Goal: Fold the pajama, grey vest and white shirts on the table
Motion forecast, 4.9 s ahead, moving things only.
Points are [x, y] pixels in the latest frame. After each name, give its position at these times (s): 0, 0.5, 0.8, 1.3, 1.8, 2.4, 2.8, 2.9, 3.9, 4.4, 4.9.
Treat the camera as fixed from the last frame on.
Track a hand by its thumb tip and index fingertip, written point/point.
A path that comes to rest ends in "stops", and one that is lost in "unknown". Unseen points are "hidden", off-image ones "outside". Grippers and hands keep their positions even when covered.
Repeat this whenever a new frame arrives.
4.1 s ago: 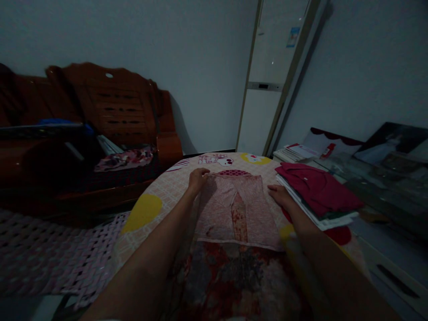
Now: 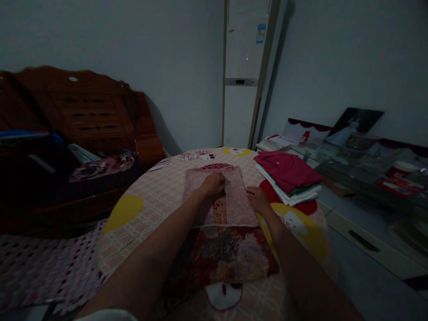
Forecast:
pink floral pajama top: [223, 224] [229, 224] [234, 225] [225, 226] [223, 225] [223, 226] [219, 225] stops
right hand: [249, 195]/[243, 192] [248, 195]/[243, 192] [248, 195]/[242, 192] [248, 195]/[243, 192] [248, 195]/[243, 192] [248, 195]/[243, 192] [247, 196]/[245, 195] [247, 197]/[246, 196] [254, 231]/[259, 226] [237, 233]/[244, 232] [233, 235]/[236, 235]

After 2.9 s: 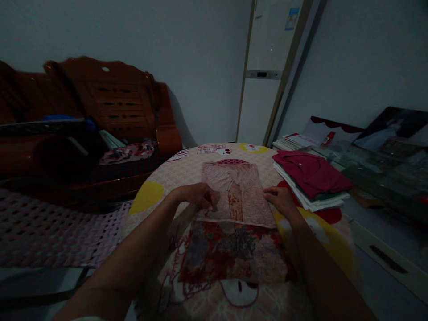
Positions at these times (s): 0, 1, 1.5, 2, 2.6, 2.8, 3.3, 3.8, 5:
pink floral pajama top: [234, 219] [234, 219] [235, 219] [234, 218] [233, 219] [233, 220] [233, 198] stops
left hand: [211, 212]/[211, 209] [209, 231]/[213, 225] [234, 230]/[230, 226] [231, 226]/[227, 224] [230, 235]/[228, 229] [230, 220]/[227, 217] [221, 168]/[223, 167] [224, 168]/[225, 165] [211, 166]/[210, 165]
right hand: [264, 195]/[262, 194] [270, 232]/[277, 227] [253, 231]/[260, 231] [250, 233]/[253, 232] [247, 237]/[245, 234] [251, 224]/[253, 225] [241, 171]/[241, 171] [241, 167]/[240, 167] [248, 166]/[249, 167]

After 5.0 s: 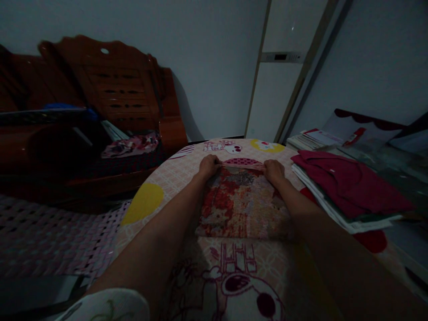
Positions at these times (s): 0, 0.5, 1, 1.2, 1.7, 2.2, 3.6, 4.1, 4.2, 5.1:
pink floral pajama top: [243, 202] [246, 203] [245, 200] [245, 199] [247, 208] stops
left hand: [220, 165]/[218, 163] [216, 168]/[217, 165] [217, 164]/[218, 162] [214, 164]/[218, 163] [209, 205]/[217, 205] [198, 191]/[201, 201] [281, 229]/[286, 212] [280, 229]/[283, 210] [280, 229]/[283, 211] [286, 246]/[292, 226]
right hand: [263, 168]/[263, 168] [265, 171]/[264, 169] [270, 168]/[268, 166] [278, 176]/[273, 171] [289, 209]/[279, 205] [294, 216]/[286, 216] [299, 207]/[293, 207] [293, 223]/[288, 223] [288, 225]/[283, 225] [299, 214]/[296, 218]

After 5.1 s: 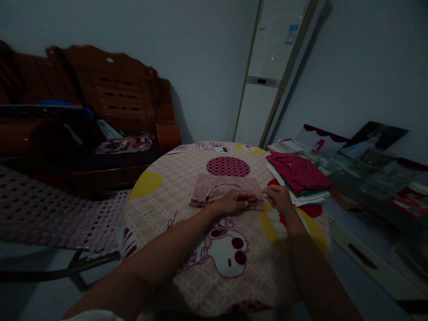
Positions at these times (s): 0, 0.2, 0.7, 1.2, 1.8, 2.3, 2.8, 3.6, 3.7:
left hand: [251, 206]/[257, 198] [251, 208]/[257, 201] [249, 212]/[255, 212] [244, 206]/[249, 206] [202, 178]/[208, 173] [200, 183]/[207, 180] [204, 185]/[209, 181] [207, 191]/[210, 180] [208, 191]/[209, 180]
right hand: [263, 191]/[262, 195] [263, 192]/[267, 198] [260, 193]/[264, 196] [246, 198]/[238, 190] [244, 196]/[238, 189] [227, 197]/[223, 200] [203, 200]/[204, 204] [202, 206]/[200, 205] [202, 206]/[201, 206]

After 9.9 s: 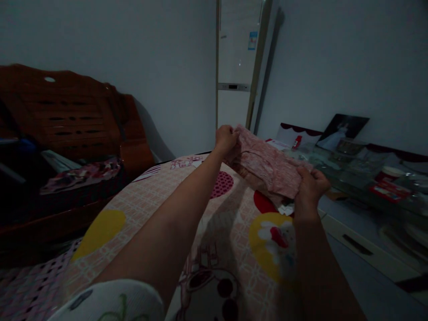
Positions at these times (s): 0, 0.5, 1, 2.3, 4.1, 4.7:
pink floral pajama top: [266, 166] [281, 172] [277, 175] [275, 172] [145, 203] [153, 204]
magenta shirt: [275, 180] [275, 180] [275, 180] [275, 180] [204, 204] [214, 208]
left hand: [238, 134]/[236, 135] [241, 198]/[245, 194] [231, 218]/[238, 210] [226, 202]/[225, 202] [196, 186]/[194, 178] [213, 213]/[212, 182]
right hand: [300, 168]/[302, 169] [299, 176]/[297, 171] [283, 179]/[285, 173] [288, 176]/[284, 175] [211, 204]/[211, 206] [231, 190]/[230, 189]

